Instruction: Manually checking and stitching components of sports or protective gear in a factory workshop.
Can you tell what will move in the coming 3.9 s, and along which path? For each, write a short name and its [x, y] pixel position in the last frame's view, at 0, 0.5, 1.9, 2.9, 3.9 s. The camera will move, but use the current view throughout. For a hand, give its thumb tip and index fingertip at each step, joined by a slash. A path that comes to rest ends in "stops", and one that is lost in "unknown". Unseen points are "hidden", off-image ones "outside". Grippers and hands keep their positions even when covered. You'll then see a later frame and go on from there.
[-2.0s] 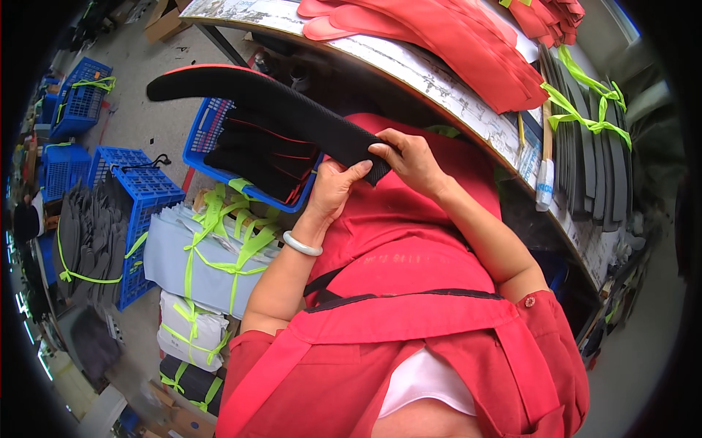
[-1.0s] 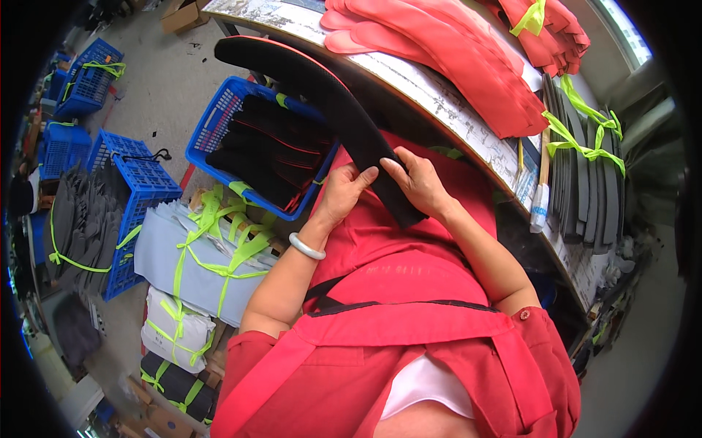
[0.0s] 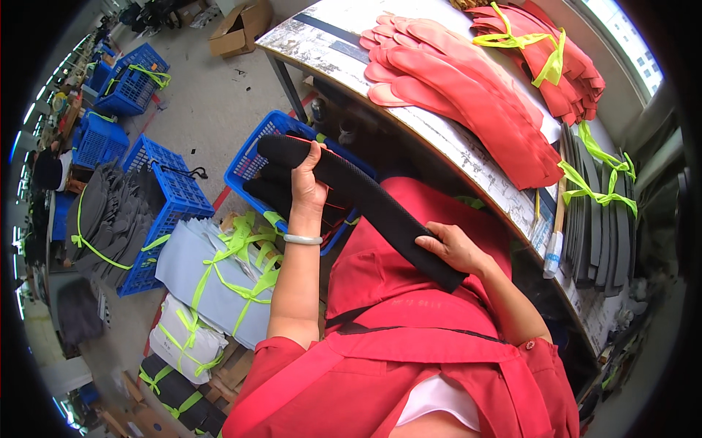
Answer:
black padded strap with red backing: [364, 195] [369, 190] [473, 255] [468, 264] [414, 215]
left hand: [312, 141]/[319, 141] [308, 125]/[311, 127] [425, 201]/[427, 193] [396, 186]/[400, 177] [435, 207]/[437, 198]
right hand: [418, 236]/[424, 241] [418, 234]/[427, 239] [429, 189]/[430, 195] [419, 198]/[420, 199] [533, 220]/[536, 218]

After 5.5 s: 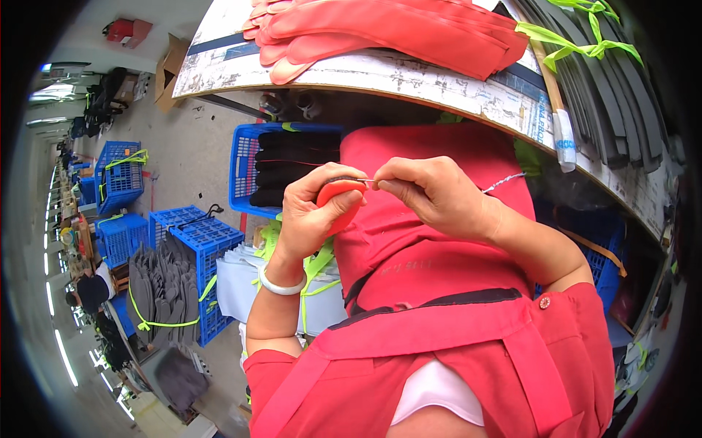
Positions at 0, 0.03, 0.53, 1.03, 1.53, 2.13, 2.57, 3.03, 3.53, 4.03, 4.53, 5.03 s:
black padded strap with red backing: [341, 203] [341, 203] [348, 204] [364, 200] [365, 187] [357, 240] [356, 217] [293, 137] [285, 155] [274, 161] [275, 180] [275, 182]
thin yellow-handled tool: [382, 182] [382, 182] [387, 179] [396, 189] [474, 134] [526, 98] stops
left hand: [360, 195]/[360, 180] [362, 196]/[362, 181] [367, 191]/[371, 178] [383, 203]/[388, 187] [384, 192]/[388, 176] [401, 184]/[393, 157] [369, 191]/[371, 187] [327, 169]/[337, 168] [313, 179]/[324, 181] [349, 199]/[351, 190] [323, 183]/[328, 176] [309, 174]/[324, 163]
right hand: [388, 186]/[381, 180] [389, 187]/[381, 180] [385, 181]/[379, 191] [407, 193]/[402, 189] [422, 141]/[416, 154] [400, 154]/[398, 154] [390, 101]/[388, 115] [349, 201]/[351, 203] [348, 187]/[355, 189] [354, 195]/[361, 198] [351, 181]/[351, 178] [361, 171]/[355, 170]

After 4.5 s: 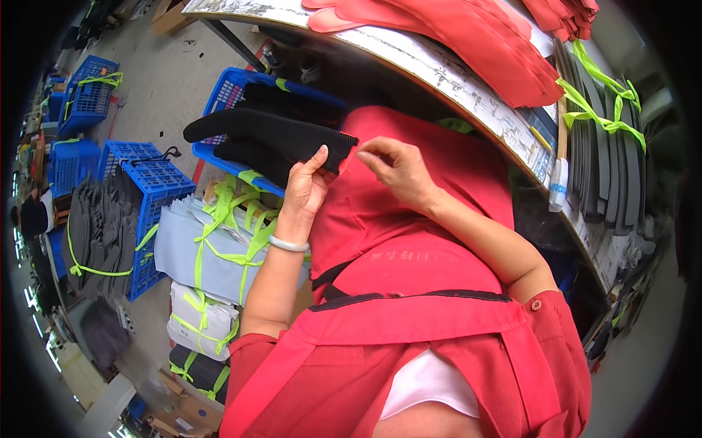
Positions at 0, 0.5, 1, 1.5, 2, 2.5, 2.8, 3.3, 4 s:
black padded strap with red backing: [269, 129] [270, 131] [291, 147] [305, 165] [322, 171] [318, 211] [291, 76] [334, 127] [342, 128]
left hand: [322, 149]/[328, 143] [310, 134]/[330, 128] [210, 145]/[226, 136] [220, 148]/[229, 144] [216, 174]/[201, 182] [360, 190]/[358, 178] [248, 3]/[249, 0] [326, 108]/[327, 98] [359, 135]/[359, 125]
right hand: [362, 155]/[361, 152] [369, 148]/[361, 145] [391, 170]/[376, 163] [382, 181]/[376, 177] [412, 169]/[406, 173] [421, 109]/[411, 113] [336, 79]/[333, 71] [368, 136]/[369, 129] [376, 129]/[380, 134]

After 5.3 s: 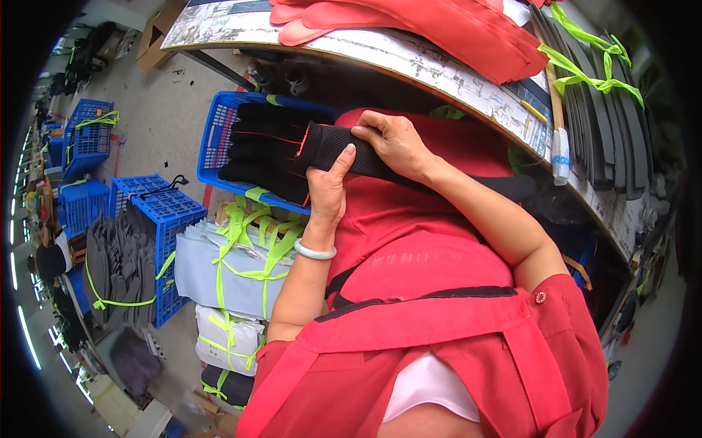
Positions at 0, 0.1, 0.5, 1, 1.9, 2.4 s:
black padded strap with red backing: [411, 177] [416, 179] [424, 190] [424, 186] [334, 61] [305, 174]
left hand: [347, 149]/[340, 135] [346, 150]/[339, 135] [345, 151]/[344, 142] [322, 158]/[326, 156] [361, 141]/[363, 135] [225, 142]/[241, 141]
right hand: [357, 132]/[362, 132] [358, 133]/[363, 133] [350, 133]/[355, 138] [361, 154]/[376, 156] [367, 133]/[370, 142] [384, 213]/[380, 217]

